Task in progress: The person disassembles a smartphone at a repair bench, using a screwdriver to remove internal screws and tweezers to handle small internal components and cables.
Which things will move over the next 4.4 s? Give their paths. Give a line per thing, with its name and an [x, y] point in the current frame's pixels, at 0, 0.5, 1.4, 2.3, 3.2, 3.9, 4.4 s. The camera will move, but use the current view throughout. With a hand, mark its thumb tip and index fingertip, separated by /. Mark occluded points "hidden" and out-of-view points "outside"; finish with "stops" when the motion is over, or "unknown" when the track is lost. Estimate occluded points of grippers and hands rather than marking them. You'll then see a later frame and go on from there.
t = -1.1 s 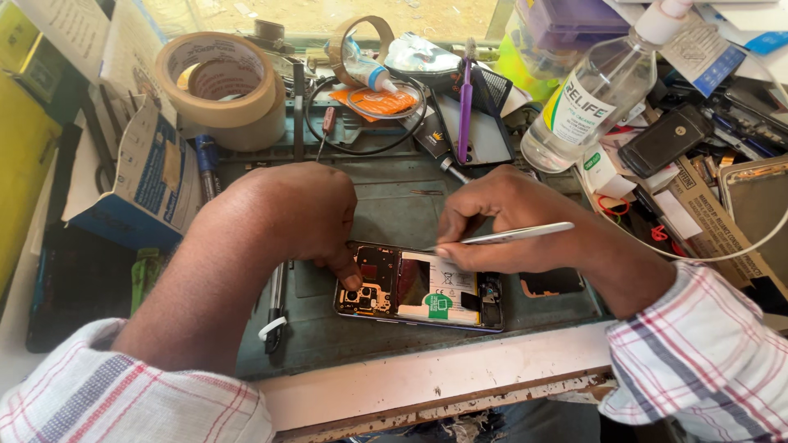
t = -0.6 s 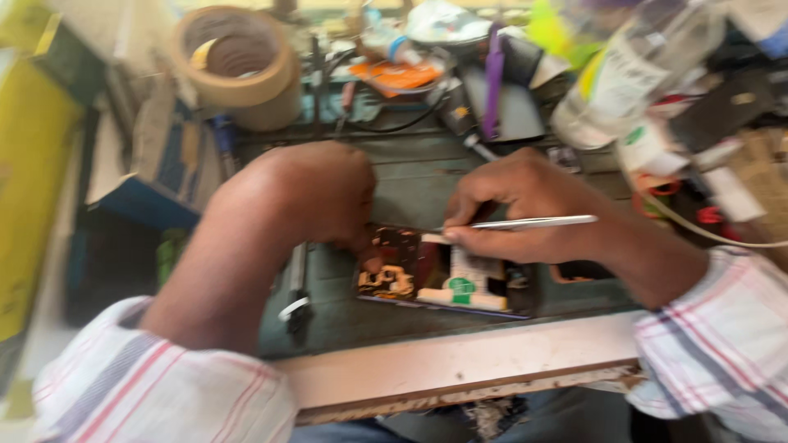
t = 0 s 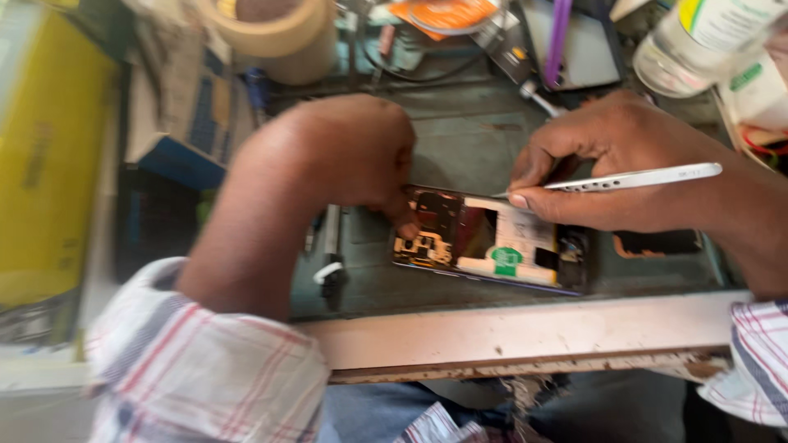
silver metal tweezers: [609, 182] [633, 186] [662, 171] [625, 172] [654, 164] [637, 179] [638, 176]
right hand: [529, 204]/[526, 190] [541, 204]/[544, 192] [563, 205]/[564, 196] [556, 206]/[555, 191] [575, 207]/[576, 199] [564, 210]/[564, 200] [562, 205]/[557, 195]

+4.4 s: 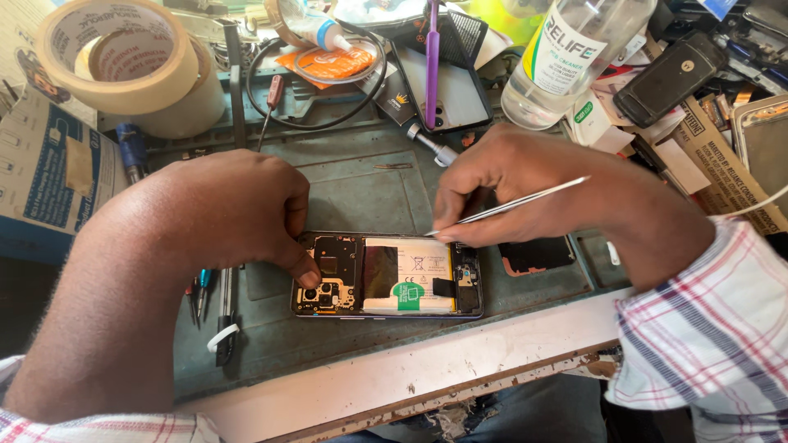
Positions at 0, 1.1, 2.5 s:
silver metal tweezers: [508, 206] [481, 212] [501, 216]
left hand: [308, 287]/[280, 240] [309, 283]/[283, 240] [401, 225]/[403, 201]
right hand: [450, 238]/[445, 229] [427, 242]/[426, 232] [446, 240]/[448, 216]

